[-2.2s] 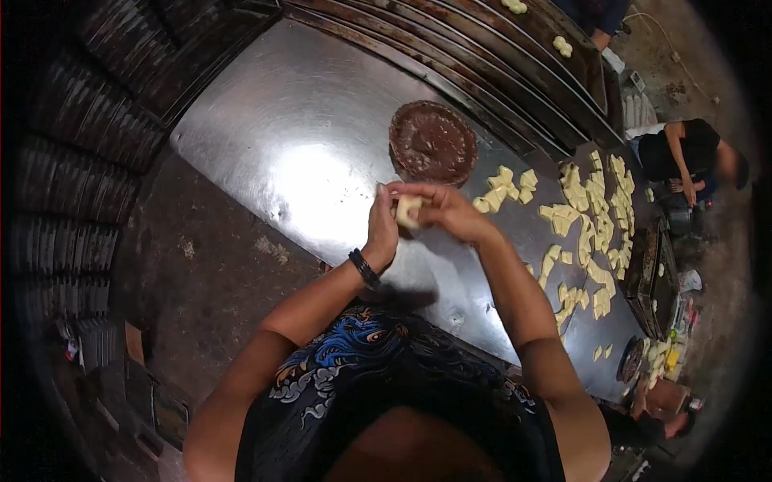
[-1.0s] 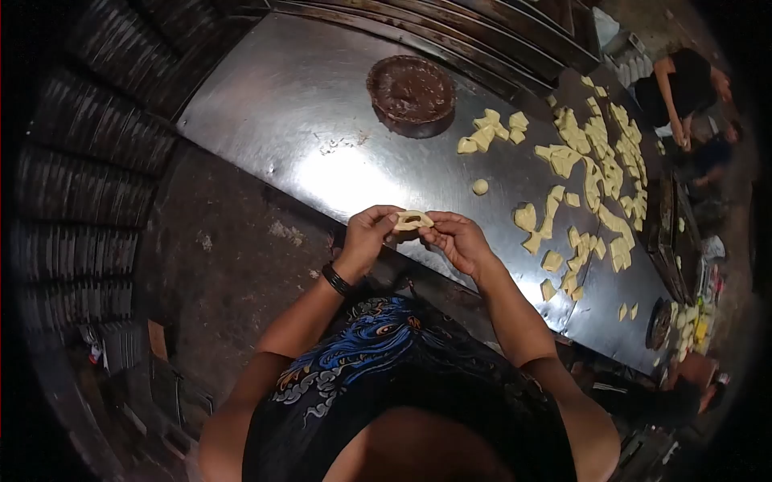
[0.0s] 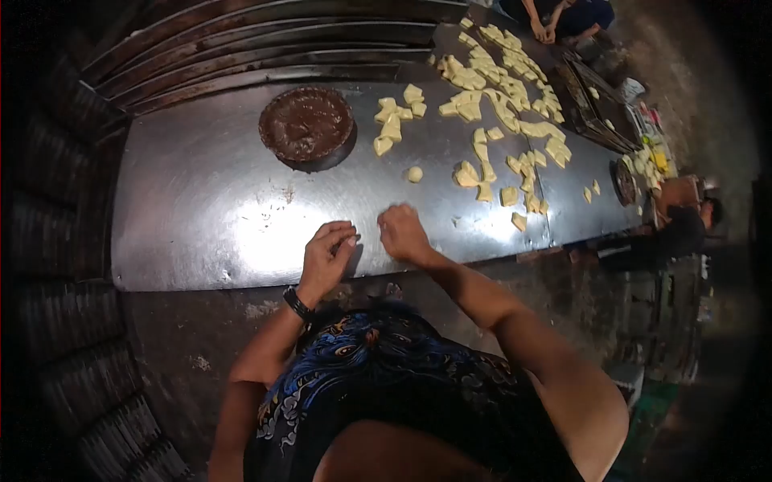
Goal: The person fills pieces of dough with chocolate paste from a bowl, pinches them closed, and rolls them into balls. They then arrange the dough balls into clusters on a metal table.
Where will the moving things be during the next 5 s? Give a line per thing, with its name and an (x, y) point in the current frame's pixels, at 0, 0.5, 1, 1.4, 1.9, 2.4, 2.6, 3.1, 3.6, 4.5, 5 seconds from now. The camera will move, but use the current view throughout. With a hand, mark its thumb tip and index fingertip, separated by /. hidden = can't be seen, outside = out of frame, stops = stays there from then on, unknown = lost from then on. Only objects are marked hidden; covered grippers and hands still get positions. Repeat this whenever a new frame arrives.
pale dough piece: (404, 244) (423, 242) (427, 167) stops
pale dough piece: (419, 110) (419, 110) (419, 110) (420, 115) (402, 240) (304, 146) (303, 143) (383, 177) (405, 232) hidden hidden
left hand: (351, 240)/(352, 232) (356, 282)/(355, 275) (315, 227)/(320, 220) (332, 181)/(338, 177) (381, 199)/(372, 192) (252, 176)/(261, 165) (253, 171)/(262, 161) (366, 178)/(374, 175) (398, 239)/(399, 225) (362, 251)/(361, 238) (360, 271)/(357, 259)
right hand: (386, 230)/(384, 225) (421, 246)/(420, 237) (428, 133)/(428, 138) (419, 115)/(423, 111) (409, 232)/(386, 207) (309, 143)/(301, 142) (305, 142)/(298, 142) (397, 178)/(374, 162) (412, 231)/(398, 216) (407, 226)/(408, 222) (406, 220)/(402, 217)

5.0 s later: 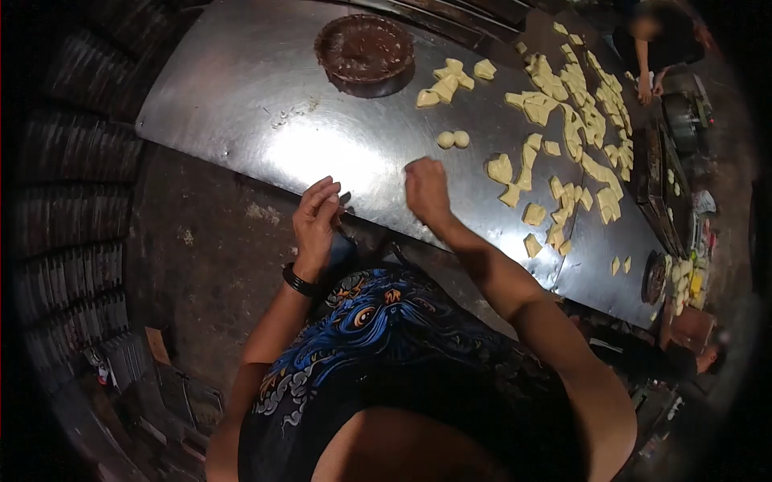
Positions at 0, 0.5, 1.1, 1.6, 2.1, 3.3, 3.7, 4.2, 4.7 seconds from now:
pale dough piece: (427, 99) (427, 99) (410, 131) (370, 179) (364, 70) (407, 163) (330, 152) (379, 167) (418, 182)
left hand: (335, 199)/(339, 187) (340, 130)/(349, 121) (349, 137)/(355, 129) (359, 145)/(355, 125) (299, 66)/(313, 66) (379, 164)/(392, 156) (285, 154)/(317, 142) (326, 132)/(356, 146) (336, 163)/(323, 149)
right hand: (412, 177)/(410, 173) (441, 127)/(451, 120) (411, 127)/(413, 119) (372, 171)/(366, 144) (369, 67)/(361, 62) (436, 167)/(426, 149) (333, 147)/(331, 128) (381, 166)/(381, 156) (418, 223)/(420, 206)

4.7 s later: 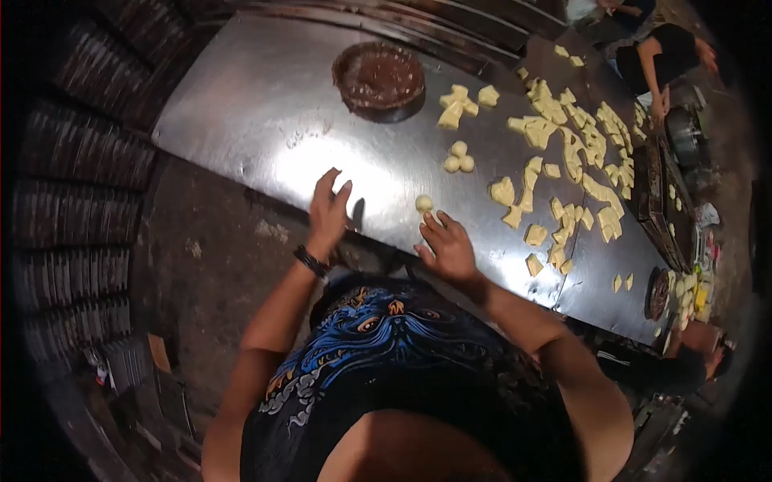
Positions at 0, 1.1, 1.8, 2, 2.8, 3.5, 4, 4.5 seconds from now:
filled dough ball: (451, 164) (451, 164) (455, 163) (441, 155) outside outside outside hidden
pale dough piece: (467, 164) (467, 164) (466, 165) (452, 157) outside outside outside hidden
pale dough piece: (458, 149) (458, 149) (463, 156) (449, 149) outside outside outside hidden
pale dough piece: (425, 204) hidden (457, 168) (448, 163) outside outside outside hidden
pale dough piece: (489, 95) (489, 95) (489, 95) (489, 95) (489, 95) (489, 94) (477, 124) (507, 188)
left hand: (348, 184)/(336, 170) (344, 172)/(339, 155) (462, 123)/(460, 149) (423, 127)/(426, 130) (229, 133)/(228, 120) (242, 127)/(238, 118) (400, 147)/(401, 141) (307, 120)/(302, 106)
right hand: (423, 242)/(425, 226) (437, 218)/(441, 210) (452, 169)/(462, 155) (434, 161)/(445, 150) outside (480, 93)/(488, 91) (477, 124)/(485, 109) (511, 192)/(513, 182)

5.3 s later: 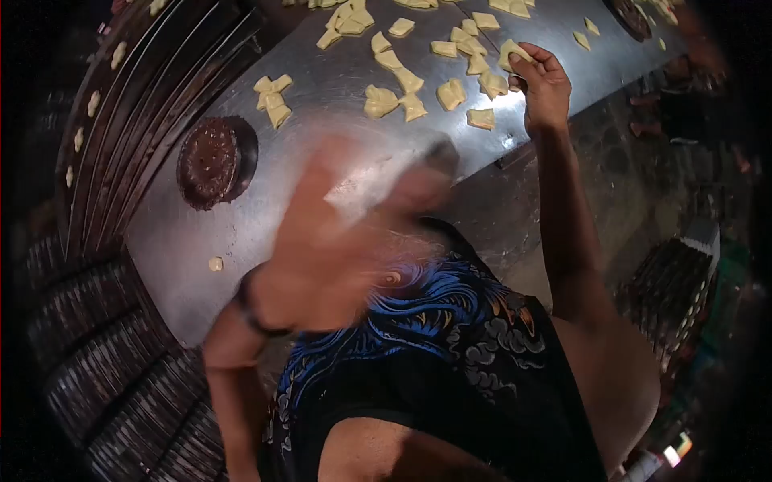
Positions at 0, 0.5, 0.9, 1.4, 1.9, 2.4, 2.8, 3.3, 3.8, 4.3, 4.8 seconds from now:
pale dough piece: (515, 55) (615, 152) (435, 140) (410, 175) (388, 174) (286, 226) (236, 175) (237, 199) (319, 199) (314, 185) hidden
left hand: (334, 198)/(304, 124) (147, 145)/(136, 119) (411, 113)/(421, 115) (410, 132)/(412, 137) (369, 129)/(370, 125) (231, 246)/(239, 223) (209, 284)/(201, 281) (200, 270)/(201, 254) (287, 228)/(288, 219) (283, 235)/(274, 213) (216, 285)/(214, 289)
right hand: (511, 56)/(518, 47) (623, 160)/(627, 154) (453, 157)/(458, 140) (428, 184)/(432, 164) (394, 172)/(390, 155) (255, 233)/(253, 232) (208, 193)/(205, 191) (195, 218)/(190, 220) (315, 194)/(305, 192) (299, 203)/(286, 200) (317, 211)/(304, 210)

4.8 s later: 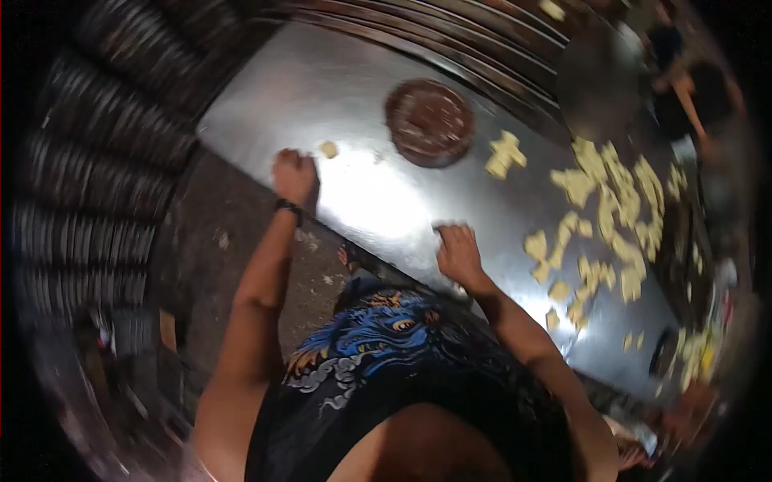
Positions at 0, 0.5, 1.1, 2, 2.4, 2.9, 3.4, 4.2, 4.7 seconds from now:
small dough piece: (328, 149) (362, 160) (420, 180) (417, 135) (424, 124) (443, 214) (431, 192) (485, 219) (510, 232)
left hand: (308, 157)/(298, 154) (349, 158)/(346, 151) (420, 137)/(432, 161) (350, 127)/(369, 130) (353, 106)/(374, 103) (426, 204)/(434, 203) (425, 200)/(438, 194) (389, 225)/(398, 220) (375, 202)/(386, 200)
right hand: (443, 242)/(439, 230) (457, 245)/(465, 234) (464, 205)/(480, 192) (417, 128)/(416, 125) (432, 118)/(424, 105) (469, 223)/(456, 208) (438, 206)/(441, 195) (471, 266)/(474, 266) (513, 214)/(513, 217)

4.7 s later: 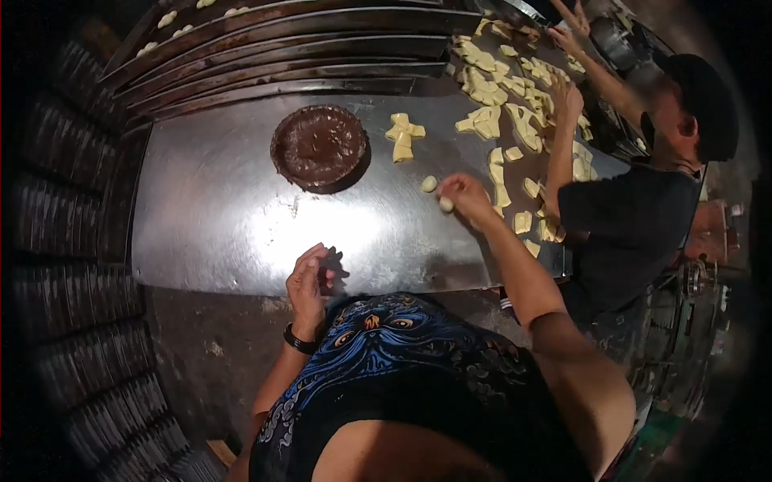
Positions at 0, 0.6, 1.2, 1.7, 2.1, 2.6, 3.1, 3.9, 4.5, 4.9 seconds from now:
small dough piece: (446, 204) (442, 186) stops
pale dough chunk: (477, 199) (476, 199) (510, 188) (468, 255) (418, 242) (400, 253) (443, 228) (375, 251) (292, 167) (306, 187)
short dough strip: hidden hidden (508, 165) (501, 155) (476, 185) (465, 191) (475, 193) stops
left hand: (313, 258)/(322, 249) (299, 252)/(308, 242) (433, 228)/(433, 215) (470, 255)/(462, 257) (393, 229)/(410, 233) (403, 254)/(400, 249) (419, 209)/(410, 197) (353, 216)/(352, 210) (254, 195)/(269, 185) (254, 200)/(296, 185)
right hand: (440, 187)/(441, 190) (486, 196)/(486, 190) (533, 157)/(531, 150) (538, 144)/(538, 140) (467, 217)/(465, 201) (495, 186)/(496, 181) (441, 214)/(436, 215) (376, 252)/(355, 218) (295, 165)/(292, 162) (322, 176)/(301, 166)

